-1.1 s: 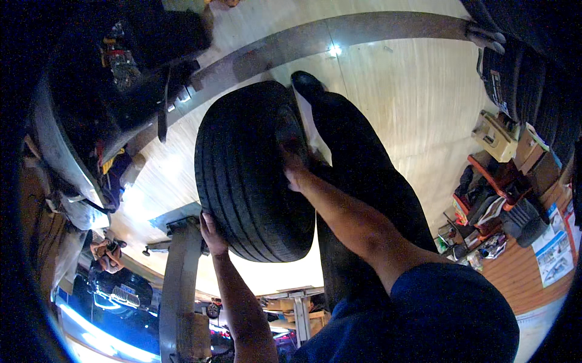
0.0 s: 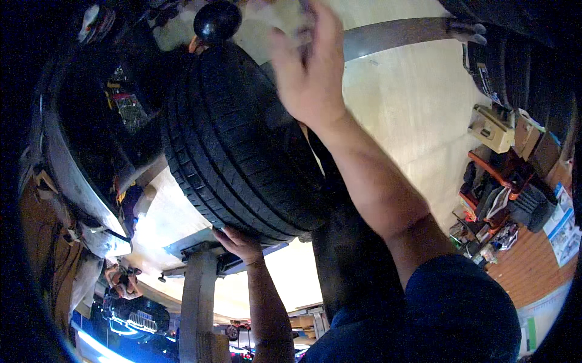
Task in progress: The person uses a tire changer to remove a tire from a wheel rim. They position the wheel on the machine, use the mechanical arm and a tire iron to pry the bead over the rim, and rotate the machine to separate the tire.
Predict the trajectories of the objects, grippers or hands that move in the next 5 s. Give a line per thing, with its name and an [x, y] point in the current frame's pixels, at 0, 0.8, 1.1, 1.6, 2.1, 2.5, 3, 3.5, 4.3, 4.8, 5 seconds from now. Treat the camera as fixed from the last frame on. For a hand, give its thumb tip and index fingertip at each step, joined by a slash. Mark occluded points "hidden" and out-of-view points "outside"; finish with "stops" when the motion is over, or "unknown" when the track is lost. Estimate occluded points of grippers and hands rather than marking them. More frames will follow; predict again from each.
black tire on wheel rim: [244, 145] [231, 129] [222, 108] [217, 106] [199, 111] [199, 108] [226, 106] [223, 111] [222, 110] [220, 111] [224, 113]
bead breaker arm with handle and blade: [204, 34] outside outside outside outside outside outside outside outside outside outside
left hand: [242, 223]/[217, 223] [190, 198]/[187, 195] [150, 136]/[146, 139] [146, 112]/[138, 114] [145, 90]/[149, 117] [146, 90]/[147, 116] [146, 95]/[150, 118] [147, 99]/[146, 124] [142, 99]/[147, 123] [145, 103]/[145, 124] [142, 109]/[143, 119]

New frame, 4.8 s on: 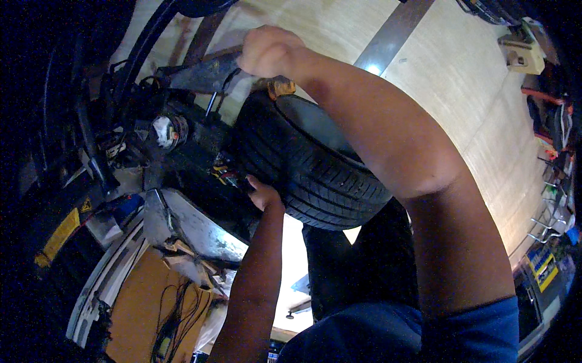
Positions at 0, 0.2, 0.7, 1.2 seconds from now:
black tire on wheel rim: [311, 160] [315, 160] [305, 176] [315, 166]
bead breaker arm with handle and blade: [232, 65] [241, 64] [229, 74] [226, 86]
right hand: [240, 59]/[252, 54] [239, 65]/[249, 61] [235, 102]/[246, 96] [244, 87]/[246, 84]

